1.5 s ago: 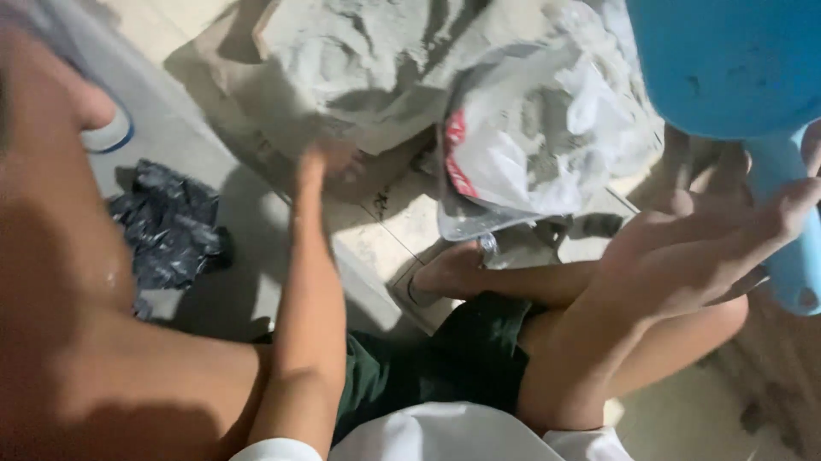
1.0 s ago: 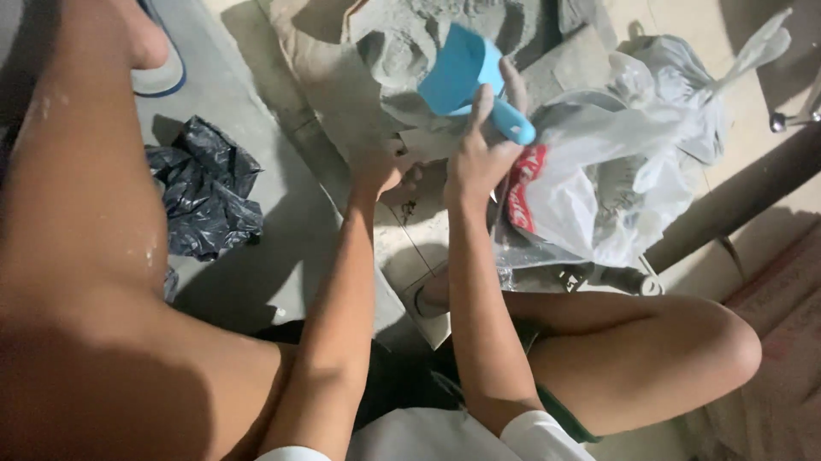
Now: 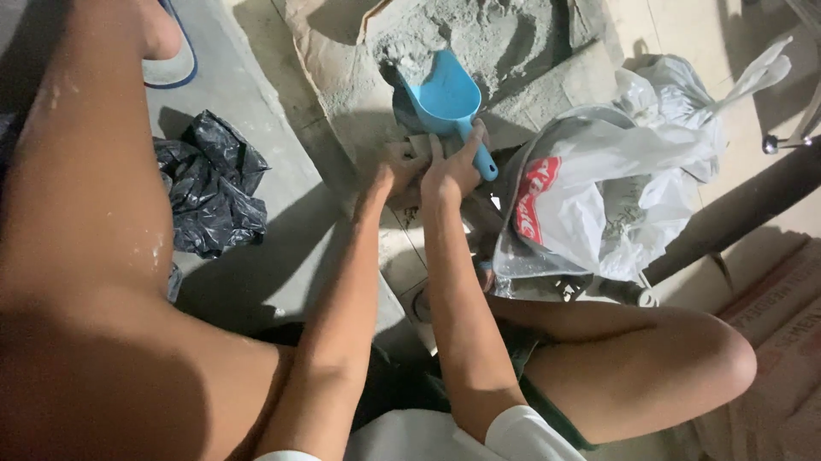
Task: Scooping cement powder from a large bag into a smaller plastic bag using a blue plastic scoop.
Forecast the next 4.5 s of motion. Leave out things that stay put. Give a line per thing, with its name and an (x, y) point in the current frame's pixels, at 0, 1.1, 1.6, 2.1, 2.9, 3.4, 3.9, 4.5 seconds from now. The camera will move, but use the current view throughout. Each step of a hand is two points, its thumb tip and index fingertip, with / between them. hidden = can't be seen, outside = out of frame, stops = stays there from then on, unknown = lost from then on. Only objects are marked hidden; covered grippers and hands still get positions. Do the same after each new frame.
blue plastic scoop: (446, 102) (819, 241) (768, 305) (685, 273) (659, 263) (671, 272) (713, 290) (719, 310)
white plastic bag with red logo: (603, 195) (603, 195) (585, 222) (596, 237) (605, 243) (613, 244) (623, 244) (640, 246)
left hand: (429, 154)/(418, 161) (612, 156)/(614, 142) (666, 206)/(677, 189) (695, 205)/(680, 203) (689, 202)/(672, 203) (680, 195)/(671, 198) (689, 203)/(678, 207) (685, 195)/(678, 198)
right hand: (487, 107)/(476, 130) outside outside (719, 306)/(720, 277) (716, 294)/(698, 253) (720, 298)/(710, 262) (729, 298)/(752, 263) (744, 316)/(751, 285)

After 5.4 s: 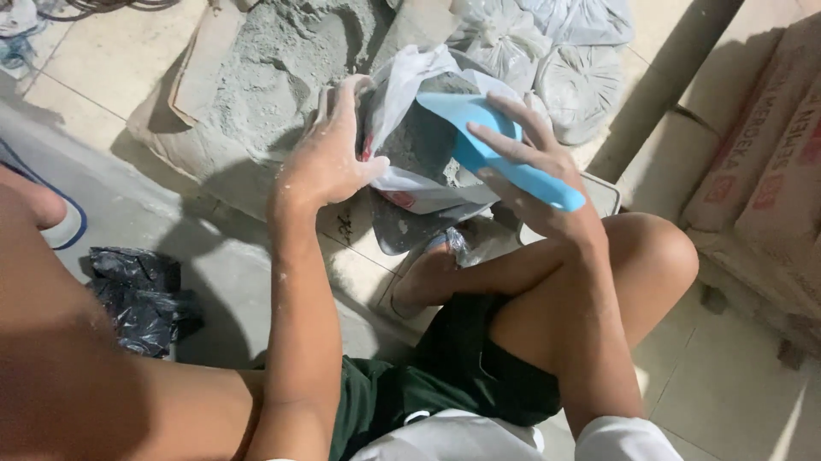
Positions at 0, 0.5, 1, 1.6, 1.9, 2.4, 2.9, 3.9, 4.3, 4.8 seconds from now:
blue plastic scoop: (488, 138) (483, 129) (525, 120) (575, 59) (418, 41) (274, 115) (293, 90) (285, 108) (264, 112) (337, 58)
left hand: (376, 166)/(362, 80) (387, 142)/(373, 139) (383, 130)/(375, 142) (317, 87)/(329, 58) (202, 86)/(222, 52) (224, 126)/(228, 110) (248, 144)/(250, 131) (231, 146)/(236, 141) (194, 145)/(203, 129) (226, 89)/(237, 73)
right hand: (479, 176)/(474, 127) (497, 131)/(502, 94) (592, 113)/(583, 93) (690, 100)/(643, 44) (506, 89)/(505, 21) (286, 142)/(311, 94) (291, 118)/(278, 87) (301, 107)/(319, 91) (306, 126)/(322, 105) (454, 117)/(441, 57)

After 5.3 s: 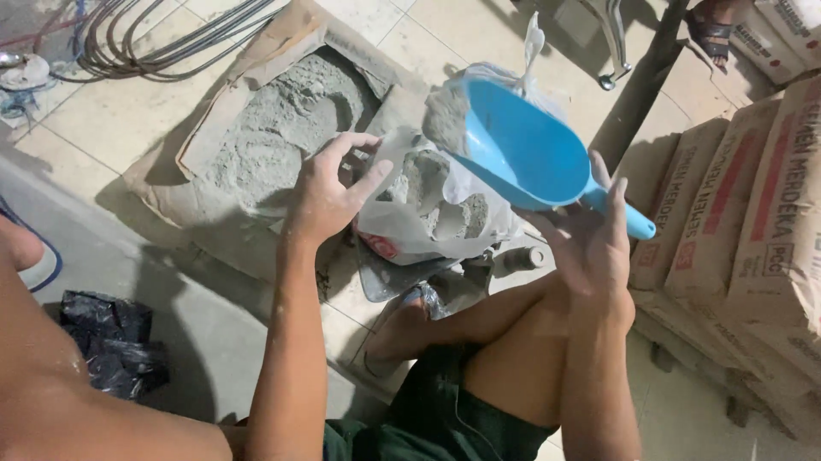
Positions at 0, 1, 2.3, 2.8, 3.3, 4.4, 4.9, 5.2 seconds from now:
blue plastic scoop: (526, 151) (480, 201) (217, 232) (204, 200) (259, 165) (285, 178) (284, 177) (271, 152)
left hand: (385, 161)/(375, 142) (288, 116)/(307, 116) outside outside/(10, 211) (63, 215)/(94, 200) (235, 200)/(246, 203) (203, 202)/(218, 196) (152, 183)/(174, 176)
right hand: (628, 184)/(592, 156) (502, 237)/(502, 205) (247, 228)/(223, 198) (234, 210)/(201, 185) (269, 170)/(254, 149) (310, 173)/(318, 162) (326, 192)/(333, 176) (342, 185)/(343, 159)

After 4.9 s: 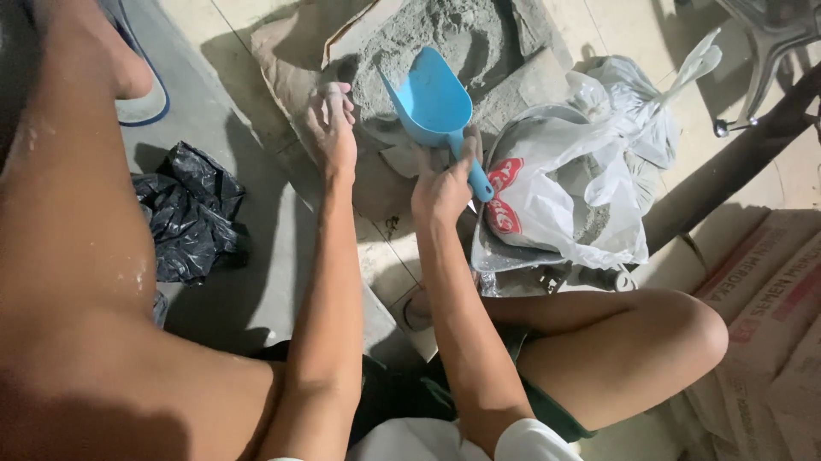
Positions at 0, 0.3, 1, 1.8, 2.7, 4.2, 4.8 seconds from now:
blue plastic scoop: (431, 105) (464, 78) (718, 153) (630, 228) (640, 227) (463, 82) (388, 104)
white plastic bag with red logo: (567, 192) (567, 192) (567, 192) (557, 187) (550, 199) (563, 208) (563, 208)
left hand: (333, 90)/(347, 90) (325, 51)/(346, 53) (552, 113)/(554, 92) (600, 125)/(595, 121) (610, 126)/(590, 133) (361, 96)/(352, 95) (367, 116)/(355, 125)
right hand: (470, 141)/(475, 126) (526, 149)/(521, 118) (814, 257)/(770, 204) (700, 274)/(689, 247) (688, 267)/(678, 240) (446, 102)/(465, 62) (394, 121)/(384, 100)

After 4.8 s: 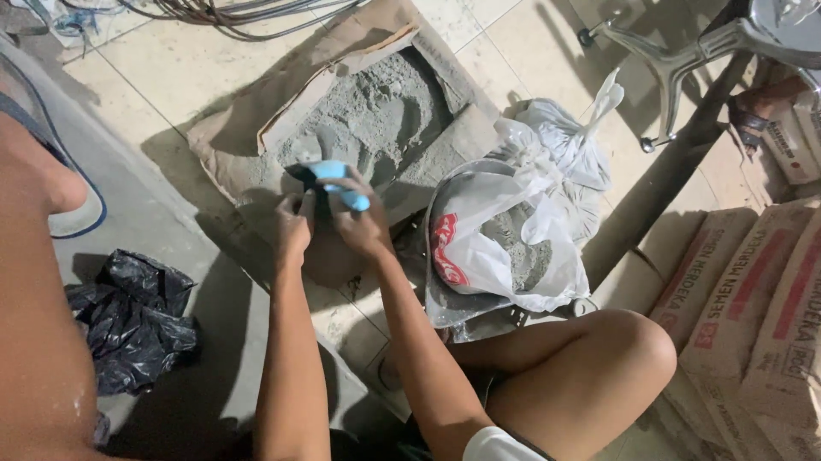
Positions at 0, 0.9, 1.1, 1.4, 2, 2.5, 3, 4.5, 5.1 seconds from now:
blue plastic scoop: (328, 179) (355, 182) (371, 184) (401, 181) (580, 177) (632, 242) (558, 275) (563, 282) (573, 288)
white plastic bag with red logo: (507, 237) (507, 237) (507, 237) (507, 237) (507, 237) (501, 244) (488, 245) stops
left hand: (314, 189)/(305, 197) (289, 174)/(289, 175) (283, 169)/(286, 172) (285, 162)/(287, 159) (462, 193)/(453, 176) (509, 216)/(499, 191) (512, 190)/(492, 205) (514, 195)/(501, 204) (518, 197)/(503, 200)
right hand: (337, 193)/(324, 177) (392, 198)/(383, 196) (372, 222)/(406, 204) (475, 225)/(453, 203) (714, 264)/(656, 221) (739, 308)/(698, 284) (610, 293)/(600, 283) (575, 294)/(563, 252) (589, 301)/(579, 260)

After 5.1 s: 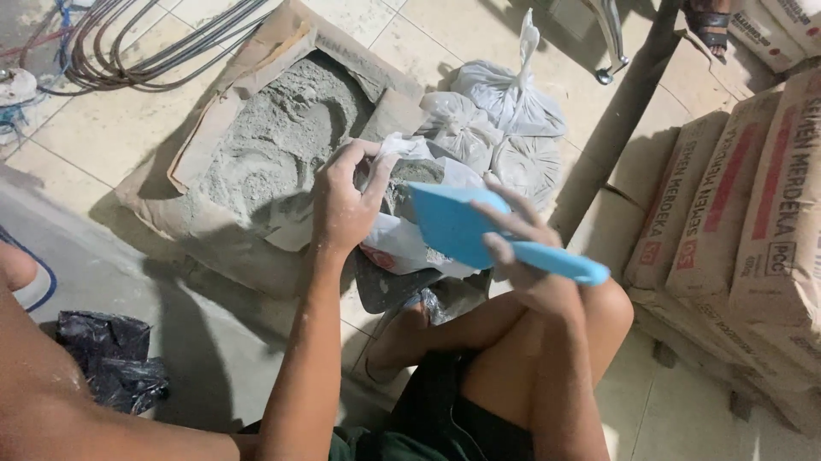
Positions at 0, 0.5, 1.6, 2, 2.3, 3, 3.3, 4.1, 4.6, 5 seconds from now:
blue plastic scoop: (475, 228) (571, 176) (254, 186) (271, 191) (266, 190) (432, 133) (535, 158) (493, 204) (480, 226) (604, 180)
white plastic bag with red logo: (413, 215) (426, 207) (426, 207) (426, 207) (426, 207) (426, 207) (433, 201) (427, 209) (424, 209) (433, 212)
left hand: (393, 156)/(385, 163) (298, 150)/(304, 151) (246, 211)/(247, 212) (239, 214)/(237, 213) (228, 215)/(233, 215) (305, 168)/(303, 158) (393, 184)/(375, 149) (404, 143)/(393, 165) (403, 151)/(395, 162) (326, 157)/(325, 146)
right hand: (490, 237)/(475, 200) (667, 226)/(640, 171) (268, 178)/(275, 163) (290, 182)/(303, 176) (295, 185)/(311, 180) (528, 169)/(474, 136) (627, 187)/(573, 148) (525, 231)/(516, 197) (511, 236)/(500, 205) (683, 250)/(680, 201)

